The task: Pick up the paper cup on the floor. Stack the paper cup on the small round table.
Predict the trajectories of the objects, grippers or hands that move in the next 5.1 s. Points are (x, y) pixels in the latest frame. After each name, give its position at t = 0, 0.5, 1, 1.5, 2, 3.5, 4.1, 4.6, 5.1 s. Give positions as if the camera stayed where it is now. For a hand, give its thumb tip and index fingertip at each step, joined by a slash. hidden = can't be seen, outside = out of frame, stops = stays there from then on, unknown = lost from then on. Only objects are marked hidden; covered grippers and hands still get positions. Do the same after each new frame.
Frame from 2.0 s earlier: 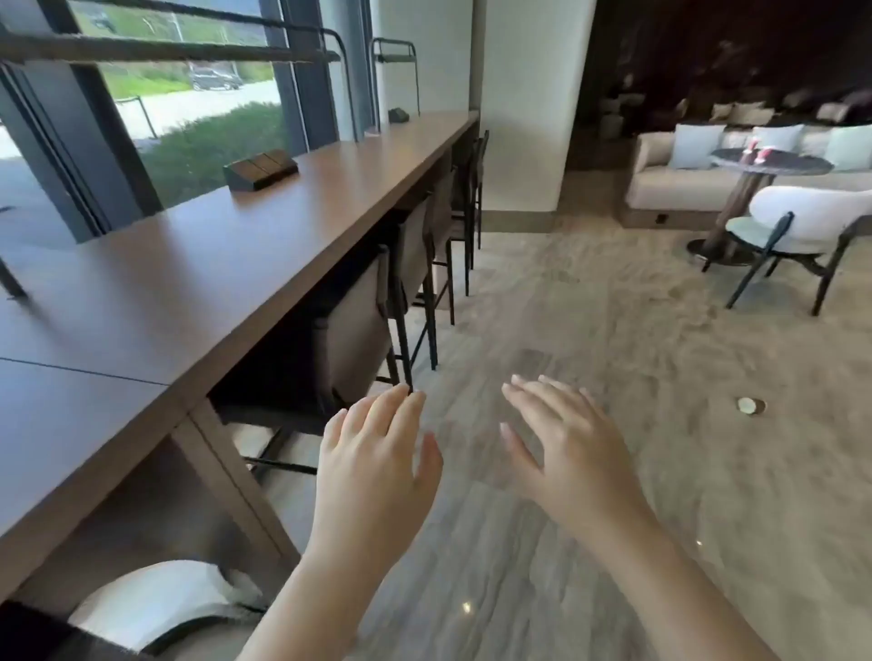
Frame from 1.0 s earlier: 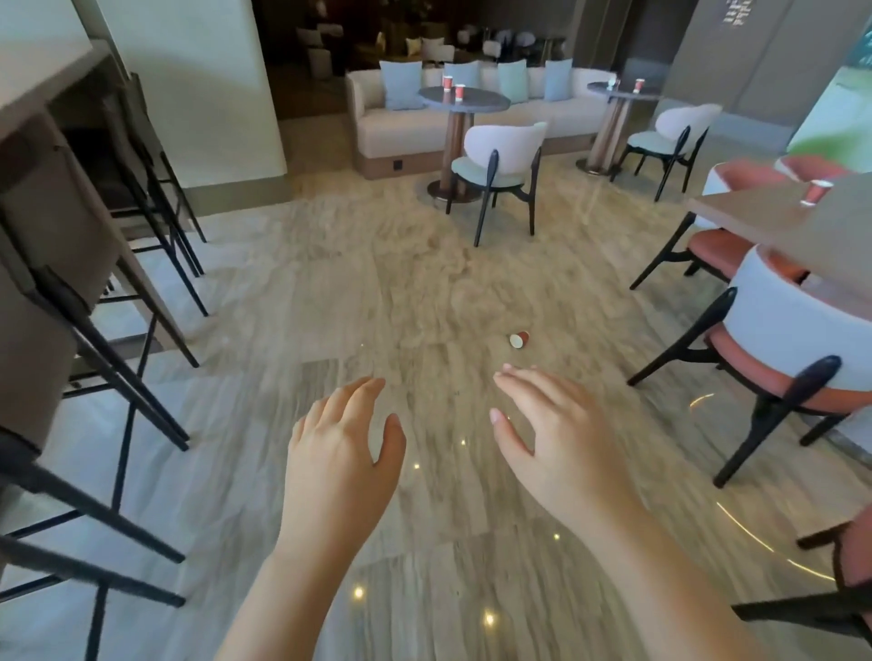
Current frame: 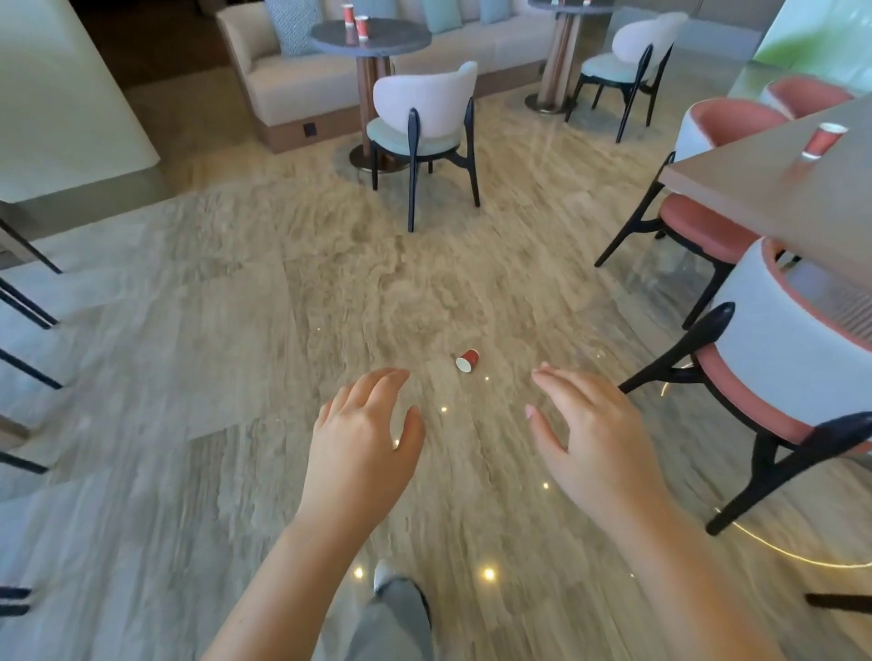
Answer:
red paper cup: (467, 361) (467, 361) (467, 361) (467, 361) (467, 361) (465, 325) (475, 205) (453, 99) (416, 72)
left hand: (411, 408)/(404, 371) (388, 224)/(384, 210) (435, 204)/(430, 197) (447, 258)/(440, 254) (446, 323)/(441, 318) (441, 319)/(437, 314) (445, 213)/(439, 205) (449, 102)/(439, 88) (424, 70)/(412, 51)
right hand: (533, 410)/(538, 376) (449, 225)/(452, 208) (489, 204)/(490, 196) (487, 268)/(484, 259) (475, 337)/(470, 329) (458, 328)/(463, 316) (467, 203)/(477, 193) (448, 86)/(459, 79) (414, 61)/(420, 51)

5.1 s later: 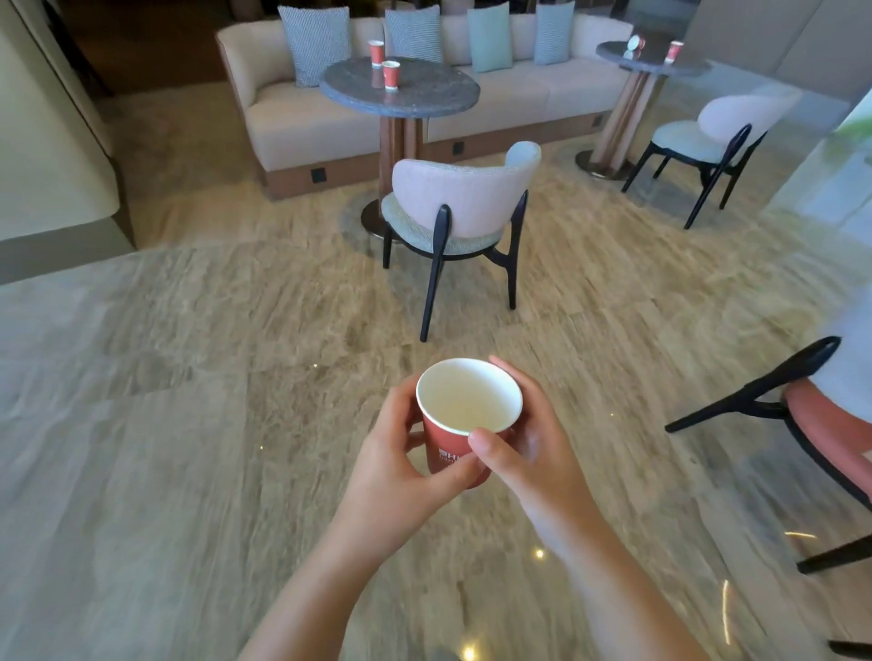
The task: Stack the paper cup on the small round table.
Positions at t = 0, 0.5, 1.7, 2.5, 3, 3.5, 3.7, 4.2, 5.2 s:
red paper cup: (465, 416) (439, 181) (265, 39) (309, 10) (304, 1) (338, 9) (349, 14) (357, 24) (352, 7)
red paper cup: (391, 75) (391, 75) (391, 75) (391, 75) (391, 75) (391, 75) (391, 75) (394, 74) (367, 15)
left hand: (490, 459)/(459, 380) (447, 244)/(417, 192) (280, 78)/(257, 62) (316, 33)/(304, 33) (315, 32)/(305, 19) (347, 35)/(340, 25) (356, 40)/(350, 29) (362, 48)/(357, 40) (360, 42)/(358, 20)
right hand: (463, 439)/(483, 359) (473, 230)/(480, 207) (320, 84)/(320, 70) (362, 51)/(366, 41) (349, 36)/(356, 30) (378, 49)/(390, 42) (380, 55)/(395, 50) (383, 67)/(401, 63) (360, 11)/(370, 1)

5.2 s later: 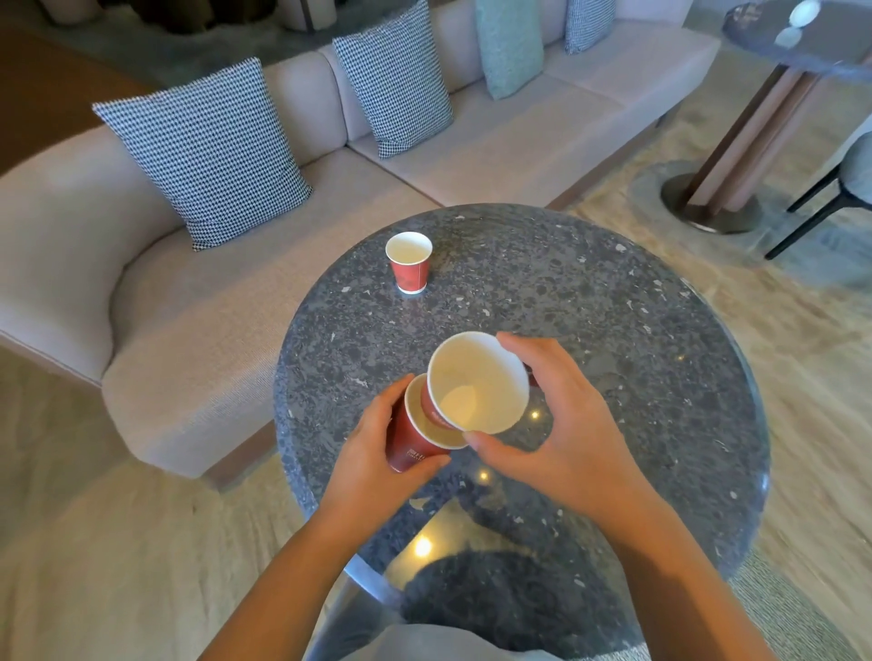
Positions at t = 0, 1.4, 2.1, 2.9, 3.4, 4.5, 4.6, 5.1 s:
red paper cup: (421, 428) (86, 404) (52, 317) (252, 202) (294, 210) (267, 209) (265, 209) (247, 200)
red paper cup: (474, 386) (127, 383) (93, 307) (277, 205) (315, 214) (291, 216) (289, 218) (271, 211)
red paper cup: (410, 263) (410, 263) (410, 263) (410, 263) (413, 260) (379, 239) (369, 226) (306, 211)
left hand: (446, 460)/(418, 380) (123, 425)/(95, 353) (77, 331)/(57, 282) (259, 211)/(267, 181) (303, 216)/(308, 190) (279, 230)/(279, 184) (277, 232)/(276, 184) (259, 225)/(266, 173)
right hand: (465, 435)/(489, 335) (71, 415)/(100, 332) (59, 305)/(90, 273) (367, 248)/(403, 228) (380, 259)/(427, 234) (356, 225)/(402, 212) (346, 211)/(394, 200) (285, 194)/(325, 176)

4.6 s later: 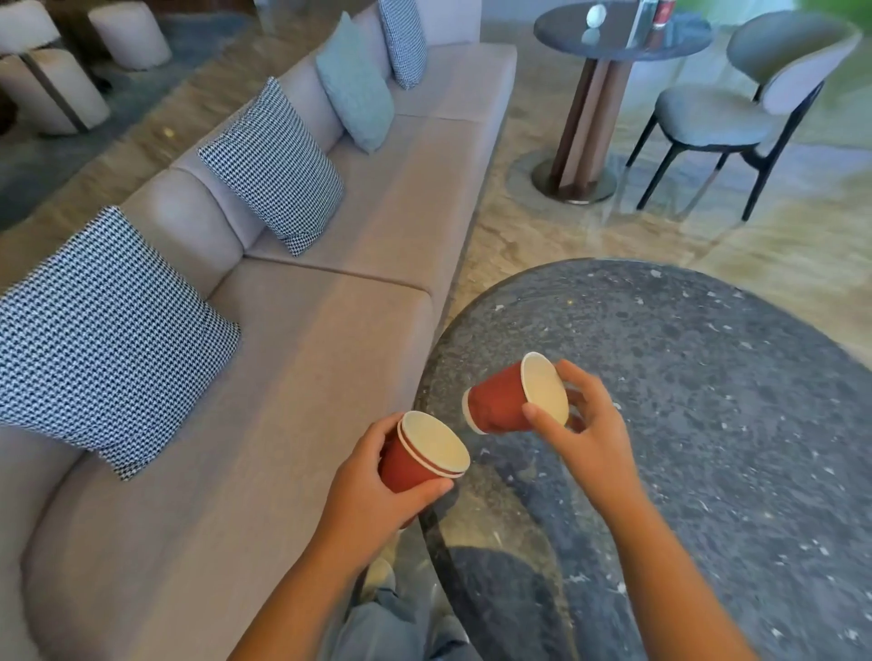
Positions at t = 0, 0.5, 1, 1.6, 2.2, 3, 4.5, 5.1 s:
red paper cup: (417, 461) (410, 470) (371, 449) (331, 346) (537, 315) (594, 229) (566, 77) (535, 70)
red paper cup: (432, 446) (423, 459) (386, 438) (342, 324) (551, 304) (609, 222) (575, 70) (540, 63)
red paper cup: (515, 397) (459, 429) (415, 430) (358, 318) (561, 302) (617, 231) (583, 78) (542, 71)
left hand: (450, 483)/(415, 418) (448, 497)/(418, 419) (417, 479)/(391, 391) (349, 356)/(355, 297) (561, 341)/(556, 263) (603, 239)/(624, 212) (572, 84)/(584, 58) (545, 70)/(542, 58)
right hand: (521, 405)/(552, 359) (482, 443)/(479, 377) (424, 464)/(414, 393) (345, 326)/(369, 279) (592, 372)/(629, 346) (616, 301)/(658, 300) (595, 133)/(621, 129) (578, 91)/(595, 82)

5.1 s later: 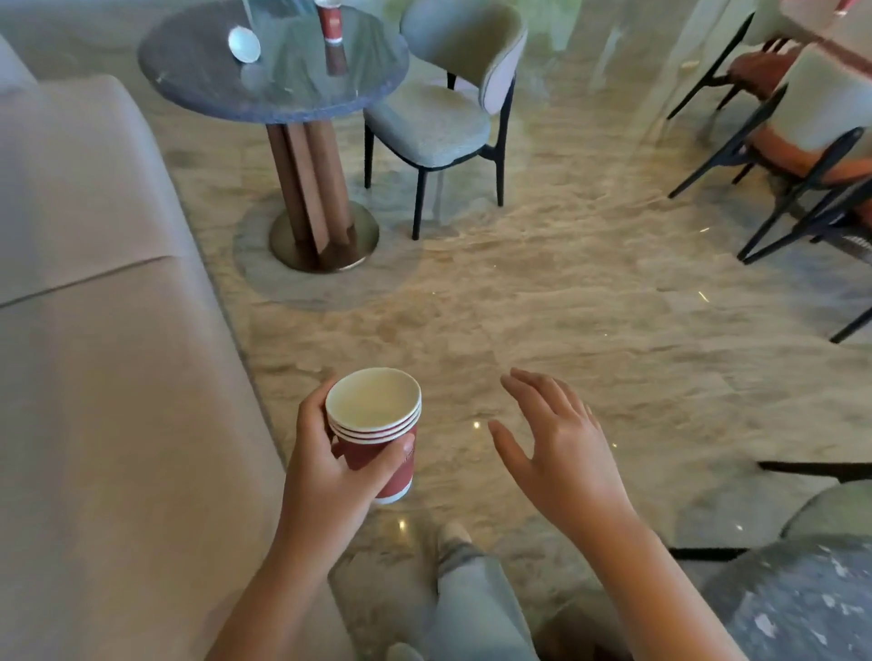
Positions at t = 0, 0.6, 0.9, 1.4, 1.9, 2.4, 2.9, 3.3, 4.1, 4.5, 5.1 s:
red paper cup: (376, 443) (335, 155) (235, 96) (196, 29) outside (174, 1) (184, 13) (179, 14) outside outside outside
red paper cup: (375, 414) (331, 141) (232, 83) (192, 17) outside outside (184, 8) (179, 9) outside outside outside
red paper cup: (373, 399) (329, 131) (231, 75) (190, 11) outside outside (184, 4) (179, 5) outside outside outside
red paper cup: (244, 44) (244, 44) (244, 44) (244, 44) (244, 44) (244, 44) (244, 44) (241, 39) outside outside outside
left hand: (414, 450)/(359, 379) (370, 158)/(316, 122) (256, 98)/(218, 73) (216, 32)/(177, 4) outside (194, 6)/outside (200, 14)/outside (197, 18)/outside (214, 7)/outside outside outside
right hand: (494, 427)/(507, 383) (402, 170)/(406, 146) (318, 101)/(322, 84) (265, 28)/(268, 14) outside (245, 15)/(250, 10) (250, 34)/(251, 32) (249, 30)/(250, 31) outside outside outside

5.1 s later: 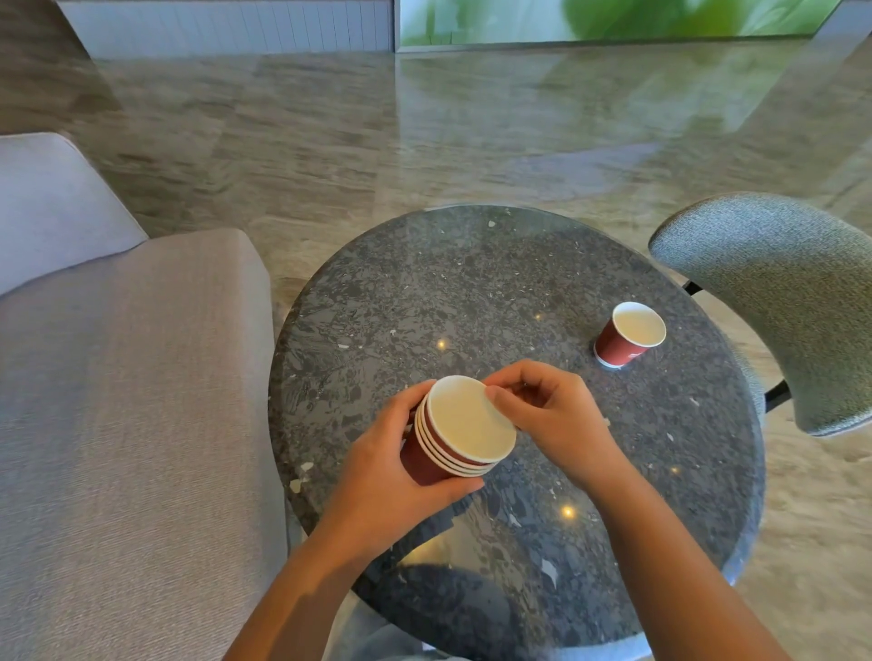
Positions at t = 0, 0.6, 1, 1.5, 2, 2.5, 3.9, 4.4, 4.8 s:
red paper cup: (439, 448) (440, 427) (484, 401) (535, 357) (551, 333) (550, 335) (503, 395) (488, 422) (569, 459)
red paper cup: (448, 439) (448, 416) (492, 392) (541, 349) (556, 326) (555, 328) (513, 385) (498, 411) (580, 449)
red paper cup: (454, 432) (454, 408) (498, 385) (544, 343) (558, 320) (557, 323) (520, 380) (505, 404) (587, 442)
red paper cup: (467, 421) (460, 400) (502, 383) (543, 344) (552, 324) (552, 325) (520, 378) (505, 400) (584, 437)
red paper cup: (628, 335) (628, 335) (628, 335) (628, 335) (632, 331) (628, 338) (534, 364) (511, 393) (589, 430)
left hand: (485, 488)/(447, 382) (482, 460)/(443, 364) (533, 434)/(490, 344) (574, 379)/(529, 309) (590, 347)/(542, 297) (590, 349)/(540, 298) (556, 433)/(513, 335) (548, 460)/(497, 353) (615, 503)/(589, 401)
right hand: (485, 389)/(479, 392) (472, 427)/(461, 362) (518, 407)/(505, 350) (644, 348)/(654, 323) (620, 338)/(660, 305) (615, 341)/(652, 310) (561, 378)/(538, 327) (528, 429)/(521, 367) (638, 437)/(613, 411)

